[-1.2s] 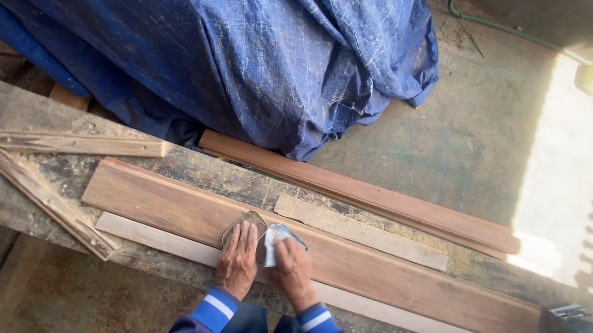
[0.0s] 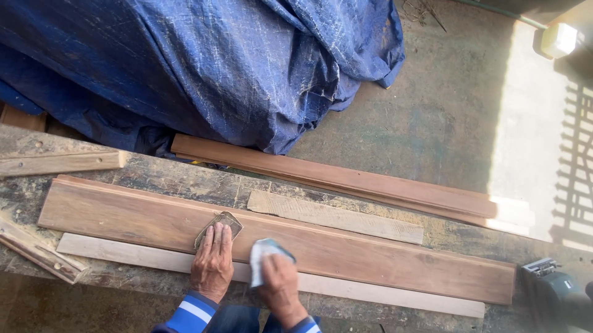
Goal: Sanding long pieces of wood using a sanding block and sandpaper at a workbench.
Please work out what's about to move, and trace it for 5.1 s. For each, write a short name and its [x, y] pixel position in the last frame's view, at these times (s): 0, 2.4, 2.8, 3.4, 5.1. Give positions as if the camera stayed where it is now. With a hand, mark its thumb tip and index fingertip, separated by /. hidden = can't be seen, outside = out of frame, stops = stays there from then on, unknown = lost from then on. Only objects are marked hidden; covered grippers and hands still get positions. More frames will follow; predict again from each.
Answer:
brown sanding block: [219, 232] [383, 270] [231, 239] [192, 237] [195, 238]
folded blue-white sandpaper: [269, 258] hidden hidden [338, 249] [352, 258]
left hand: [225, 245]/[225, 225] [382, 267]/[379, 255] [243, 246]/[237, 233] [203, 242]/[191, 225] [208, 248]/[194, 230]

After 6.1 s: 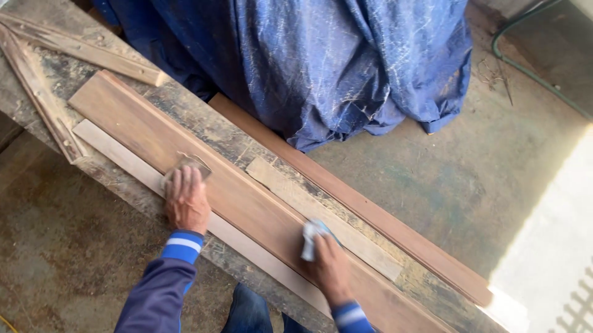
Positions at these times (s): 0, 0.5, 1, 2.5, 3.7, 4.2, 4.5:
brown sanding block: [188, 173] [324, 245] [282, 222] [355, 302] [342, 294] stops
folded blue-white sandpaper: [317, 238] [403, 303] outside outside outside outside outside
left hand: [206, 184]/[203, 171] [329, 259]/[337, 247] [294, 235]/[291, 215] [342, 302]/[365, 305] [330, 298]/[346, 300] stops
right hand: [316, 258]/[320, 240] [372, 301]/[388, 282] outside outside outside outside outside

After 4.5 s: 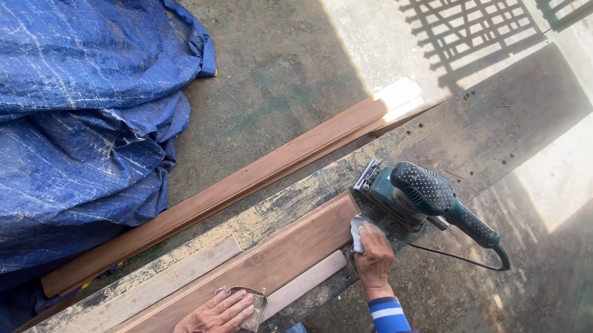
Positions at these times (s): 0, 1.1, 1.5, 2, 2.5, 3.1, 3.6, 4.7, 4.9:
brown sanding block: [244, 306] [243, 306] [275, 284] [276, 274] [275, 277] [305, 262] [356, 232] [198, 324] [234, 301]
folded blue-white sandpaper: [363, 231] [314, 221] [355, 266] [362, 311] [365, 306] [370, 308] [371, 309] [362, 306] [362, 306]
left hand: [237, 326]/[251, 308] [237, 323]/[250, 304] [263, 295]/[284, 279] [264, 287]/[288, 274] [262, 291]/[287, 275] [287, 275]/[313, 263] [341, 249]/[360, 235] [195, 332]/[205, 323] [229, 313]/[245, 296]
right hand: [357, 233]/[361, 226] [299, 230]/[300, 222] [349, 268]/[351, 258] [359, 315]/[361, 307] [363, 314]/[364, 307] [369, 315]/[373, 310] [371, 317]/[375, 311] [364, 313]/[368, 308] [363, 313]/[367, 308]

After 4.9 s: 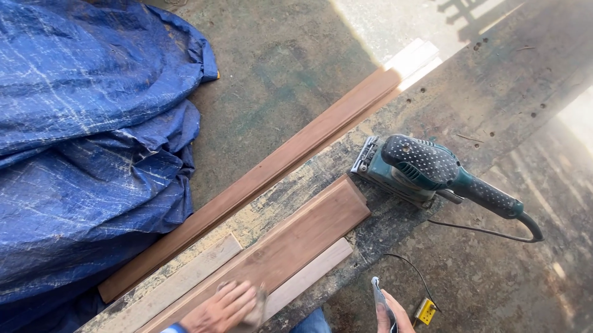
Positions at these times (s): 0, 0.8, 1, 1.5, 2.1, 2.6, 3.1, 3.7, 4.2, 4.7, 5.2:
brown sanding block: [244, 302] [251, 299] [313, 229] [255, 263] [271, 258] [280, 245] [223, 282] [222, 285] [221, 286] [242, 272] [291, 235]
folded blue-white sandpaper: [380, 296] [385, 297] [386, 296] [382, 294] [386, 289] [388, 278] [289, 241] [340, 203] [336, 207] [349, 206] [385, 262]
left hand: [240, 313]/[254, 296] [254, 307]/[264, 295] [301, 242]/[318, 226] [254, 269]/[267, 252] [265, 267]/[282, 251] [269, 261]/[284, 240] [217, 297]/[225, 280] [218, 298]/[225, 282] [215, 300]/[224, 282] [241, 282]/[251, 264] [281, 250]/[294, 231]
right hand: [381, 304]/[386, 298] [384, 303]/[386, 296] [386, 303]/[387, 298] [382, 301]/[381, 294] [387, 297]/[388, 288] [388, 286]/[391, 277] [295, 235]/[293, 226] [322, 213]/[329, 204] [321, 215]/[326, 207] [342, 215]/[341, 202] [383, 263]/[385, 255]

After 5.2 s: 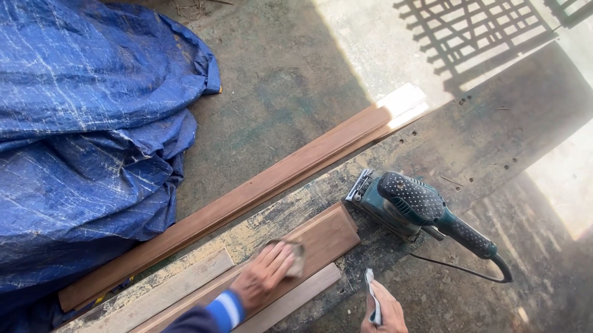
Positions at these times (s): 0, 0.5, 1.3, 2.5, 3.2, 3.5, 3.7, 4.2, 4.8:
brown sanding block: [284, 257] [330, 223] [315, 272] [235, 304] stops
folded blue-white sandpaper: [372, 291] [372, 308] [377, 323] [344, 249] [312, 276] [298, 272] [341, 236] [346, 229] [275, 266]
left hand: [273, 271]/[289, 253] [321, 235]/[334, 221] [313, 282]/[323, 267] [224, 323]/[239, 304] stops
right hand: [371, 293]/[373, 284] [372, 314]/[372, 307] [375, 327]/[375, 319] [331, 255]/[336, 247] [312, 280]/[313, 268] [300, 268]/[305, 257] [329, 242]/[335, 233] [331, 235]/[337, 228] [271, 270]/[272, 262]

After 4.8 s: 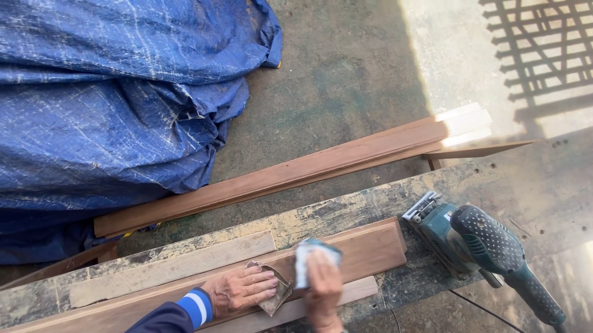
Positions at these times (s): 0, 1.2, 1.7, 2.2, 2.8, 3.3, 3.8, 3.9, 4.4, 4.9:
brown sanding block: [270, 287] [232, 295] [361, 251] [374, 254] [378, 258] [327, 272] [331, 272] [305, 280] [367, 247] [384, 235]
folded blue-white sandpaper: [314, 259] [317, 279] [397, 319] [385, 329] outside outside outside outside outside outside
left hand: [253, 300]/[272, 288] [228, 309]/[244, 295] [343, 261]/[366, 251] [360, 267]/[382, 255] [367, 268]/[386, 259] [313, 286]/[336, 274] [312, 280]/[339, 276] [297, 289]/[317, 282] [353, 254]/[375, 245] [376, 243]/[393, 231]
right hand: [309, 262]/[312, 254] [317, 283]/[317, 274] [395, 327]/[399, 318] outside/[385, 330] outside outside outside outside outside outside

